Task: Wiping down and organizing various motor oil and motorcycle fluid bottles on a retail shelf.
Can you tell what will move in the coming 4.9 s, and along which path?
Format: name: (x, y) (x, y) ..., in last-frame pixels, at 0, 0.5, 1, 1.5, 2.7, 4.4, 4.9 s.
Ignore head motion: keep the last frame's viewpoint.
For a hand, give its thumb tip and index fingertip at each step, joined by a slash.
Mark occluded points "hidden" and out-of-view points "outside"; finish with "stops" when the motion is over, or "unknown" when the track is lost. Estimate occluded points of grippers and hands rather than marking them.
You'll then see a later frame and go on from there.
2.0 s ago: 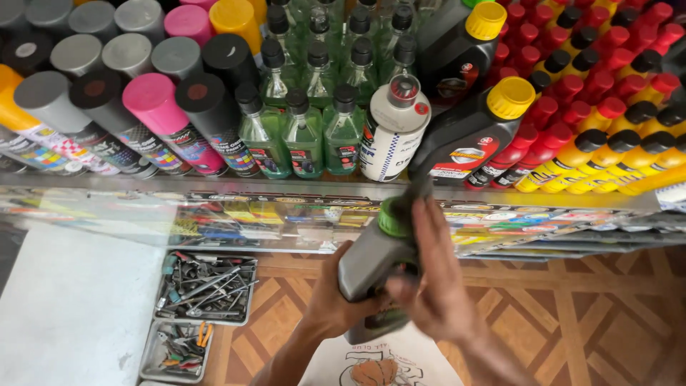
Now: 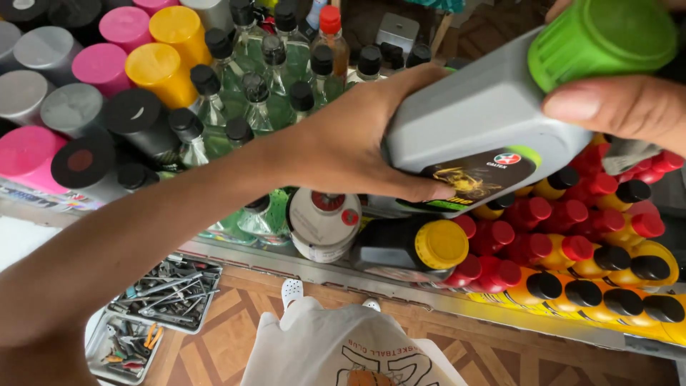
grey oil bottle with green cap: (498, 123) (450, 148) (421, 180) (428, 188) (414, 182) stops
black Havoline oil bottle with yellow cap: (422, 137) (422, 137) (422, 137) (422, 137) (422, 137) (435, 109) (395, 209)
dark wiping cloth: (627, 155) (538, 136) (473, 182) (487, 177) (490, 217) hidden hidden
left hand: (435, 199)/(458, 84) (441, 281)/(413, 145) (429, 273)/(395, 174) (424, 276)/(404, 179) (419, 254)/(396, 208) (436, 273)/(409, 185) (431, 285)/(377, 184)
right hand: (565, 106)/(545, 46) (470, 152)/(482, 101) (431, 194)/(445, 160) (449, 204)/(446, 163) (467, 267)/(462, 150) (459, 88)/(471, 72) unknown

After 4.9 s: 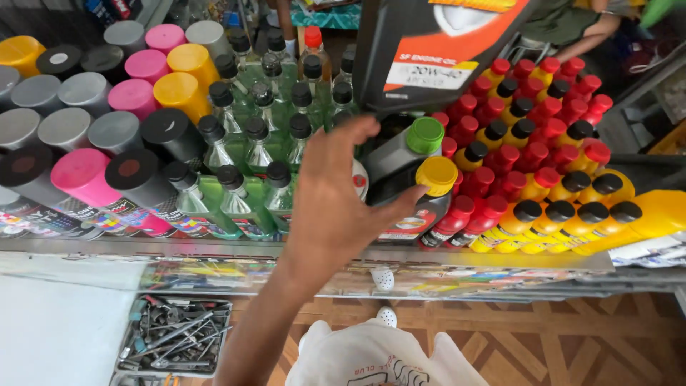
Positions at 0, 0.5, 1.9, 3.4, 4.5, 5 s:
black Havoline oil bottle with yellow cap: (386, 170) (358, 263) (425, 371) (236, 362) (335, 329) (420, 347)
dark wiping cloth: hidden hidden outside (254, 340) (386, 373) (446, 291)
left hand: (415, 192)/(367, 122) (328, 330)/(337, 254) outside/(392, 359) (208, 385)/(237, 338) (309, 358)/(310, 301) (414, 347)/(391, 302)

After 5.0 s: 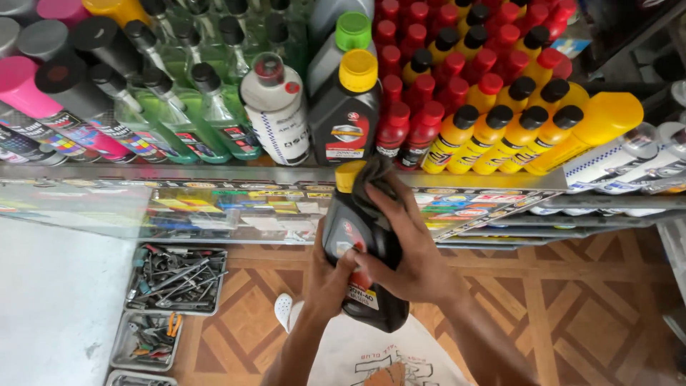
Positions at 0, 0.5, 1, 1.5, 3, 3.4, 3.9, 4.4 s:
black Havoline oil bottle with yellow cap: (362, 252) (371, 241) (299, 242) (281, 225) (299, 247) (307, 247) (309, 247) (289, 233)
dark wiping cloth: (375, 184) (403, 251) (349, 282) (345, 263) (340, 257) (366, 280) (319, 180) (341, 262)
left hand: (354, 250)/(339, 214) (353, 242)/(357, 207) (280, 251)/(293, 206) (299, 286)/(283, 204) (268, 265)/(303, 252) (294, 309)/(300, 251) (309, 276)/(307, 248) (284, 260)/(292, 245)
right hand: (353, 262)/(367, 193) (377, 327)/(406, 254) (299, 325)/(347, 272) (301, 304)/(333, 283) (294, 340)/(336, 256) (295, 326)/(344, 256) (298, 278)/(306, 197) (312, 342)/(326, 278)

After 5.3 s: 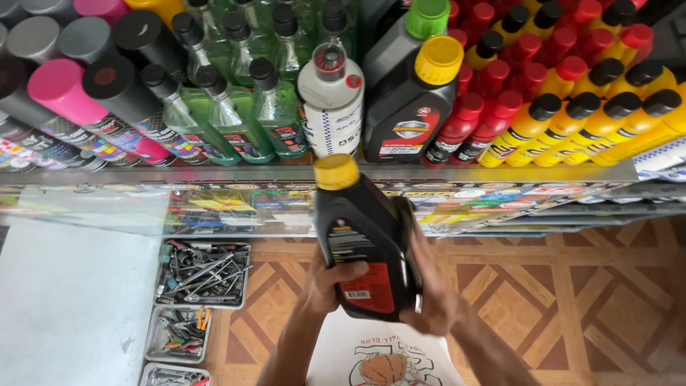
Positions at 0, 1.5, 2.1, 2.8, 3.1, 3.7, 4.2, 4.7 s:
black Havoline oil bottle with yellow cap: (362, 241) (380, 246) (378, 251) (356, 241) (374, 252) (382, 248) (402, 242) (432, 241)
dark wiping cloth: (407, 231) (404, 200) (400, 183) (377, 270) (405, 234) (417, 238) (439, 292) (463, 291)
left hand: (365, 269)/(362, 234) (388, 292)/(370, 203) (375, 289)/(383, 227) (376, 277)/(347, 203) (388, 292)/(362, 203) (364, 276)/(389, 240) (386, 296)/(407, 243) (443, 280)/(423, 229)
right hand: (398, 313)/(403, 238) (387, 278)/(375, 206) (398, 255)/(392, 176) (373, 328)/(354, 262) (398, 279)/(404, 194) (415, 280)/(416, 207) (402, 349)/(426, 260) (409, 316)/(463, 247)

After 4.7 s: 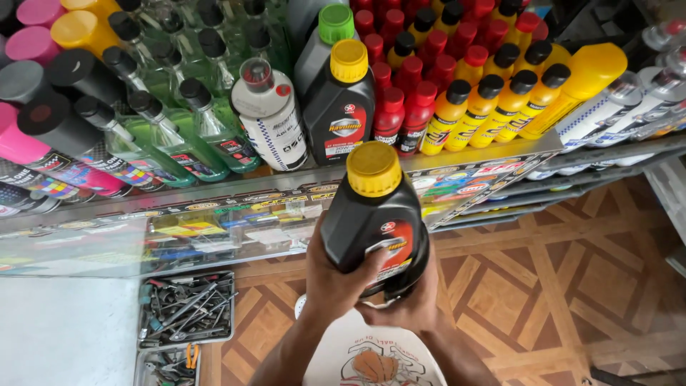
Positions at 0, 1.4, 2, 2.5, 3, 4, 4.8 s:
black Havoline oil bottle with yellow cap: (373, 223) (332, 228) (333, 237) (330, 240) (341, 254) (338, 225) (245, 250)
dark wiping cloth: (413, 268) (377, 255) (388, 263) (385, 268) (386, 260) (387, 242) (276, 213)
left hand: (386, 257)/(365, 214) (336, 252)/(322, 224) (343, 260)/(286, 227) (332, 265)/(330, 229) (337, 274)/(328, 226) (339, 259)/(316, 224) (246, 288)/(228, 259)
right hand: (367, 299)/(408, 227) (349, 270)/(358, 236) (406, 262)/(377, 247) (390, 316)/(377, 242) (374, 299)/(345, 228) (373, 270)/(385, 209) (245, 274)/(268, 228)

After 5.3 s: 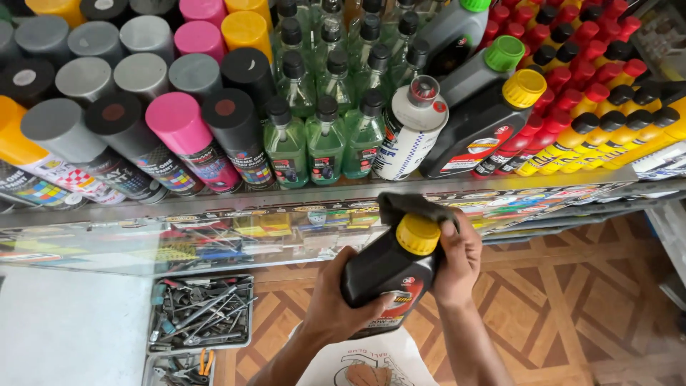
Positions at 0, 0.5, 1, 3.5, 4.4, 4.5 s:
black Havoline oil bottle with yellow cap: (391, 273) (428, 258) (499, 227) outside outside outside
dark wiping cloth: (413, 208) (460, 190) (525, 162) hidden hidden outside
left hand: (385, 296)/(366, 267) (428, 277)/(402, 240) (502, 252)/(475, 225) outside outside outside
right hand: (448, 226)/(430, 210) (491, 221)/(479, 211) (549, 202)/(534, 177) unknown

